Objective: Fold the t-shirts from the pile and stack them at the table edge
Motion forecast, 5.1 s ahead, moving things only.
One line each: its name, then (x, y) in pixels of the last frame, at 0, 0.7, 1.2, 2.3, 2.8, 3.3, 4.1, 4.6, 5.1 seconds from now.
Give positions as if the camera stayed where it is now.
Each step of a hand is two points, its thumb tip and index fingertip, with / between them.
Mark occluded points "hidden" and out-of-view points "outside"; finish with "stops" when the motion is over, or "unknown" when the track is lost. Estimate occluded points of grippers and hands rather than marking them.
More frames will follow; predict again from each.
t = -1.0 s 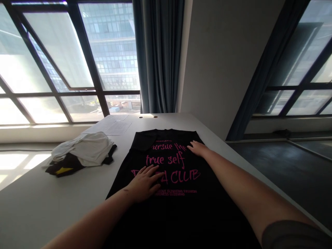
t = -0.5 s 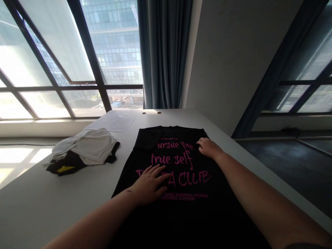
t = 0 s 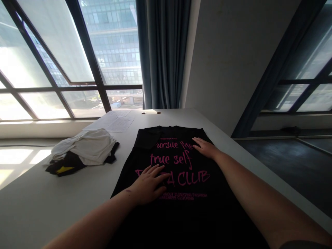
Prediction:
black t-shirt with pink lettering: (176, 181) (174, 177) (171, 175) (173, 178) (177, 176) (185, 180) (186, 181) (184, 179) (178, 175)
right hand: (193, 146)/(191, 140) (162, 140)/(163, 135) (154, 135)/(155, 132) (135, 137)/(135, 131) (146, 126)/(145, 127) (167, 135)/(167, 132) (161, 136)/(162, 132) (153, 136)/(153, 131) (153, 130)/(154, 127)

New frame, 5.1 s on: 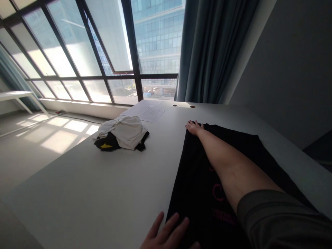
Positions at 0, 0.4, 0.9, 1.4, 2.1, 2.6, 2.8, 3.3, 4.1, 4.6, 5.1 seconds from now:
black t-shirt with pink lettering: (215, 187) (233, 198) (229, 201) (258, 209) (234, 204) (204, 190) (212, 195) (224, 218) (225, 228) (237, 244) outside
left hand: outside/(198, 245) outside outside unknown
right hand: (186, 125)/(187, 122) (248, 141)/(243, 138) (296, 158)/(273, 152) (293, 146)/(266, 147) (262, 130)/(252, 132) (208, 135)/(208, 132) (210, 135)/(208, 132) (242, 185)/(231, 175) outside outside unknown

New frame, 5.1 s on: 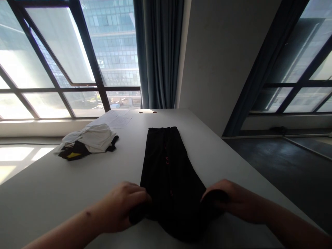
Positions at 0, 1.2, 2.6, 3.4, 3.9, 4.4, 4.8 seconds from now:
black t-shirt with pink lettering: (169, 176) (166, 160) (168, 169) (169, 176) (169, 170) (170, 179) (170, 179)
left hand: (145, 209)/(148, 208) (147, 161)/(144, 162) (150, 171)/(150, 168) (154, 135)/(155, 133) (152, 128)/(151, 123) (141, 162)/(147, 162) (157, 158)/(160, 151)

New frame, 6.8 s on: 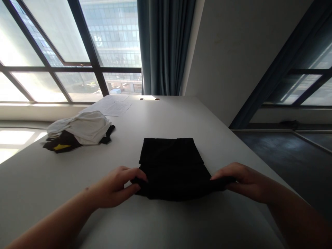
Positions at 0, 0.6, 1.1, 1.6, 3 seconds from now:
black t-shirt with pink lettering: (174, 172) (177, 185) stops
left hand: (139, 185)/(146, 184) (141, 161)/(142, 163) (142, 163)/(144, 160) (165, 205)/(173, 178) (158, 170)/(160, 156)
right hand: (220, 187)/(210, 187) (206, 164)/(203, 168) (199, 163)/(200, 163) (182, 187)/(176, 166) (194, 166)/(195, 161)

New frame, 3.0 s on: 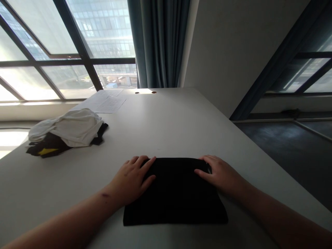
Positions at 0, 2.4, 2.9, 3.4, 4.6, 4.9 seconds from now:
black t-shirt with pink lettering: (175, 190) hidden (208, 108) stops
left hand: (154, 176)/(156, 158) (146, 158)/(148, 156) (147, 160)/(150, 156) (159, 166)/(164, 153) (104, 124)/(92, 113) (100, 130)/(87, 122)

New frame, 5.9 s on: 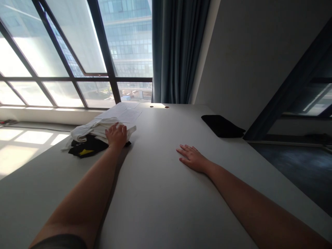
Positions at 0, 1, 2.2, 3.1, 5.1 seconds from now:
white t-shirt: (103, 130) (105, 131) (129, 134) (160, 144) (165, 149)
black t-shirt with yellow print: (88, 147) (88, 147) (88, 147) (88, 147) (95, 139)
left hand: (124, 127)/(124, 127) (105, 130)/(97, 126) (145, 135)/(147, 130) (153, 144)/(153, 144) (126, 139)/(124, 140)
right hand: (180, 158)/(176, 150) (180, 158)/(176, 150) (180, 159)/(176, 150) (184, 149)/(179, 146) (179, 160)/(174, 150)

